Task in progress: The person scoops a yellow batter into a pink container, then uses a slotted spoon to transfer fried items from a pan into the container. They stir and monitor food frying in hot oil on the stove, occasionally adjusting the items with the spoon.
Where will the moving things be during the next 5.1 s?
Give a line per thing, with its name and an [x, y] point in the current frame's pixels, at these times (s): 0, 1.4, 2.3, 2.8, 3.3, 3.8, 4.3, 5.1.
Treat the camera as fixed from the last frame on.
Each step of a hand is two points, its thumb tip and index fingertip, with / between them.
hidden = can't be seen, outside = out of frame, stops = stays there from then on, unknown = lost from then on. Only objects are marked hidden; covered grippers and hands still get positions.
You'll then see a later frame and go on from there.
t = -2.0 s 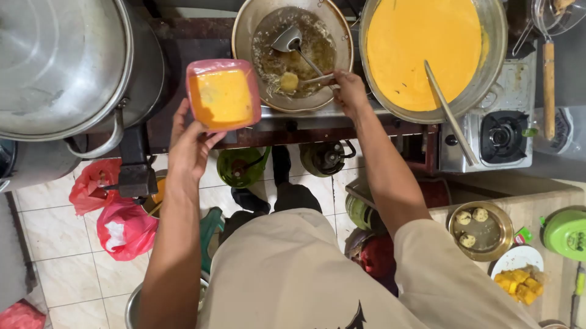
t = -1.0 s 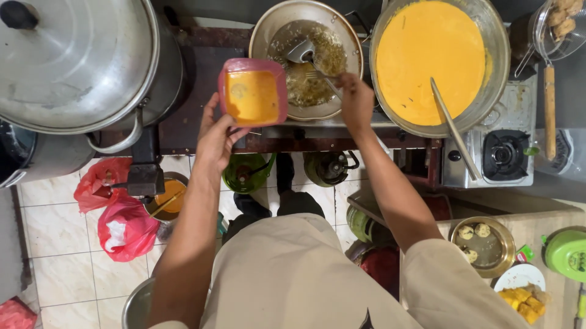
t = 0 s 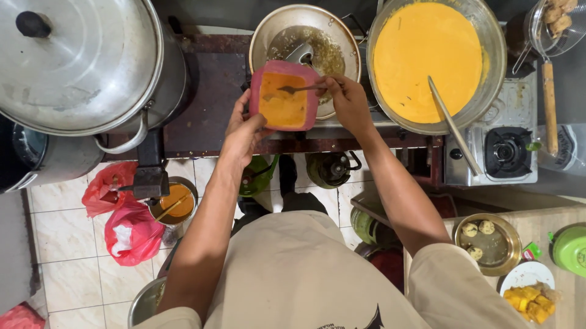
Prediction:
pink square batter container: [284, 96] [276, 96] [244, 98] [246, 101] [265, 103] [364, 159] [442, 237] [484, 301]
metal fork: [303, 89] [315, 87] [326, 95] [324, 95] [344, 89] [386, 186] [460, 269] [497, 325]
round potato patty: [269, 96] [285, 91] [302, 96] [300, 98] hidden hidden hidden hidden
left hand: [264, 117]/[250, 90] [258, 117]/[244, 96] [225, 122]/[211, 101] [226, 126]/[212, 102] [240, 126]/[230, 103] [329, 175]/[338, 147] [416, 238]/[428, 222] [465, 294]/[469, 277]
right hand: [328, 79]/[317, 82] [340, 75]/[327, 81] [344, 86]/[336, 91] [334, 91]/[332, 93] [378, 94]/[363, 90] [417, 197]/[400, 187] [474, 274]/[477, 263] outside/[509, 326]

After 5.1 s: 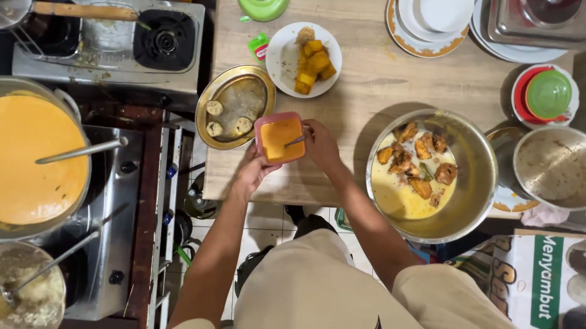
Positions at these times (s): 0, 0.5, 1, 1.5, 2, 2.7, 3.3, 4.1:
pink square batter container: [280, 138] [296, 136] [309, 128] stops
metal fork: [296, 141] [307, 140] [327, 132] [327, 132] [327, 132] [327, 132] [320, 120] [295, 116]
oval brass plate: [235, 107] [235, 107] [235, 107] [235, 107] [235, 107] [235, 107] [243, 93] [216, 99]
round herb-flecked potato patty: [244, 125] [244, 125] [244, 125] [244, 125] [244, 125] [244, 125] [254, 111] [232, 118]
round herb-flecked potato patty: [214, 129] [214, 129] [214, 129] [214, 129] [214, 129] [214, 129] [222, 116] [196, 131]
round herb-flecked potato patty: [214, 108] [214, 108] [214, 108] [214, 108] [214, 108] [214, 108] [222, 94] [191, 105]
left hand: [268, 161]/[262, 140] [282, 158]/[272, 138] [80, 282]/[78, 265] outside outside [205, 154]/[201, 149] [222, 131]/[220, 127] [197, 148]/[193, 144]
right hand: [303, 129]/[302, 122] [322, 131]/[320, 121] [143, 217]/[139, 207] outside [96, 320]/[92, 312] [294, 96]/[295, 91] [334, 121]/[325, 116] [309, 110]/[308, 107]

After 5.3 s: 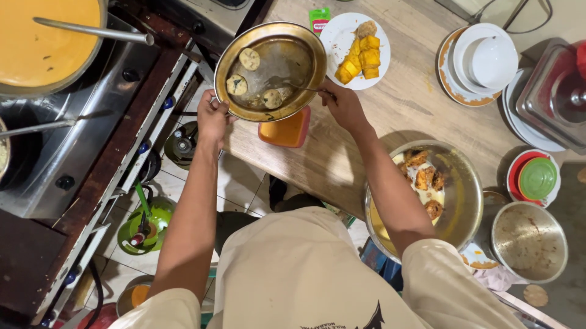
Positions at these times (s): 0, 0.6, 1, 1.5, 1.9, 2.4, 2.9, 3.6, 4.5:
metal fork: [307, 89] [301, 89] [302, 94] [310, 103] [315, 108] [317, 92] [309, 87] [307, 64] [292, 97]
round herb-flecked potato patty: [272, 98] [278, 103] [277, 103] [284, 109] [298, 116] hidden hidden hidden hidden
round herb-flecked potato patty: [236, 85] [244, 85] [238, 84] [246, 93] [267, 96] [268, 95] [270, 91] [271, 92] [266, 102]
round herb-flecked potato patty: [249, 58] [261, 61] [253, 60] [255, 58] [264, 74] [266, 76] [269, 73] [267, 72] [274, 73]
left hand: [227, 100]/[226, 95] [232, 99]/[234, 93] [227, 98]/[229, 92] [228, 94]/[229, 89] [229, 95]/[230, 89] [229, 94]/[231, 88] [231, 96]/[232, 91] [228, 93]/[227, 86] [242, 94]/[240, 90]
right hand: [322, 93]/[318, 88] [325, 94]/[320, 88] [326, 96]/[320, 93] [334, 105]/[330, 101] [339, 112]/[334, 109] [338, 100]/[334, 97] [331, 95]/[328, 92] [330, 75]/[327, 71] [310, 93]/[308, 98]

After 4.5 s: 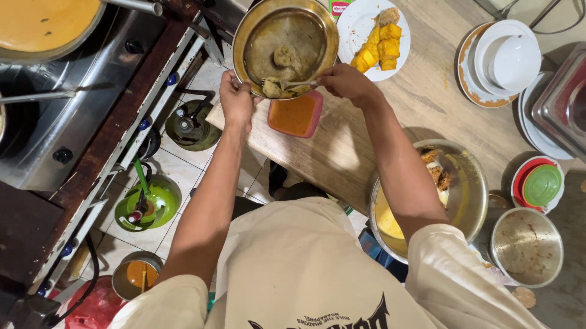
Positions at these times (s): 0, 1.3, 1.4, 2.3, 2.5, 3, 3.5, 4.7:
metal fork: [300, 84] [307, 78] [302, 76] [315, 92] [318, 102] [319, 113] [175, 256] [175, 256]
oval brass plate: [285, 48] [266, 42] [259, 41] [277, 48] [264, 46] [260, 43] [288, 39] [281, 76]
round herb-flecked potato patty: [273, 88] [295, 117] [295, 117] [295, 117] [295, 117] [295, 117] [295, 117] hidden
round herb-flecked potato patty: [283, 58] [264, 52] [258, 53] [288, 87] [294, 98] [288, 109] [288, 109] hidden
left hand: [248, 78]/[246, 74] [228, 80]/[225, 74] [223, 81]/[220, 75] [234, 82]/[234, 75] [228, 80]/[226, 74] [236, 78]/[229, 73] [260, 80]/[254, 72] outside
right hand: [320, 81]/[317, 86] [341, 66]/[340, 63] [346, 59]/[343, 58] [336, 84]/[333, 85] [340, 92]/[336, 94] [323, 109]/[323, 105] [327, 111]/[327, 101] outside

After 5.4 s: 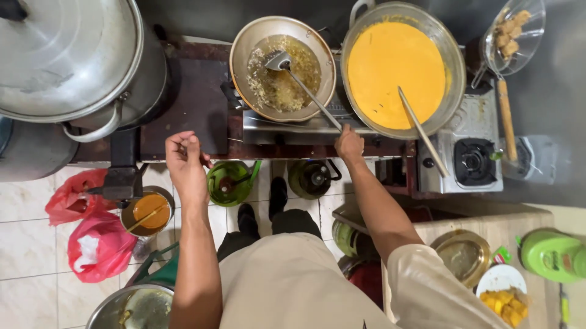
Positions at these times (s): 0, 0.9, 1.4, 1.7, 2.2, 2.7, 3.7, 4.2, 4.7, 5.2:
long-handled metal spatula: [307, 91] [333, 81] [343, 73] [344, 79] [336, 88] [318, 90] [341, 96] [336, 90] stops
left hand: [192, 137]/[191, 135] [188, 135]/[186, 132] [184, 135]/[186, 133] [166, 136]/[168, 133] [149, 138]/[154, 128] [153, 142]/[158, 132] [143, 150]/[143, 141] [153, 149]/[152, 140] [155, 148]/[155, 139] [158, 147]/[157, 138]
right hand: [336, 138]/[345, 128] [357, 136]/[359, 134] [369, 138]/[369, 135] [350, 140]/[354, 134] [333, 156]/[341, 144] [330, 166]/[333, 147] [342, 164]/[344, 147] [338, 161]/[338, 150] stops

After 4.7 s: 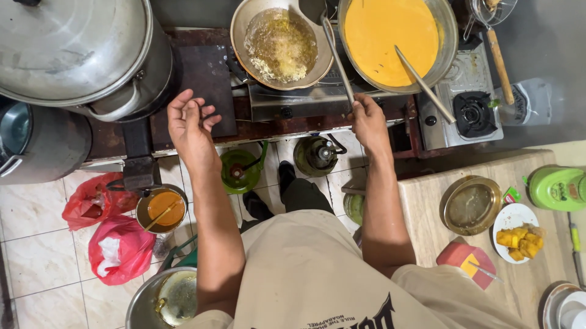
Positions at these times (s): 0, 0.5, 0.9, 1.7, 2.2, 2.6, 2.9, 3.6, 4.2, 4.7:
long-handled metal spatula: [336, 55] [337, 52] [337, 53] [344, 33] [350, 35] [354, 36] [353, 33] [351, 33] [347, 35] [327, 56]
left hand: [192, 100]/[190, 93] [193, 101]/[191, 93] [191, 100]/[190, 93] [196, 39]/[195, 30] [209, 55]/[211, 45] [226, 36]/[229, 26] [231, 33]/[235, 23] [231, 36]/[239, 33] [217, 46]/[225, 41] [211, 49]/[218, 43]
right hand: [355, 102]/[352, 96] [356, 102]/[353, 97] [355, 102]/[354, 96] [370, 84]/[371, 80] [378, 79]/[378, 78] [372, 79]/[375, 73] [372, 81]/[374, 77] [373, 86]/[375, 81] [367, 84]/[372, 78] [366, 95]/[362, 86]

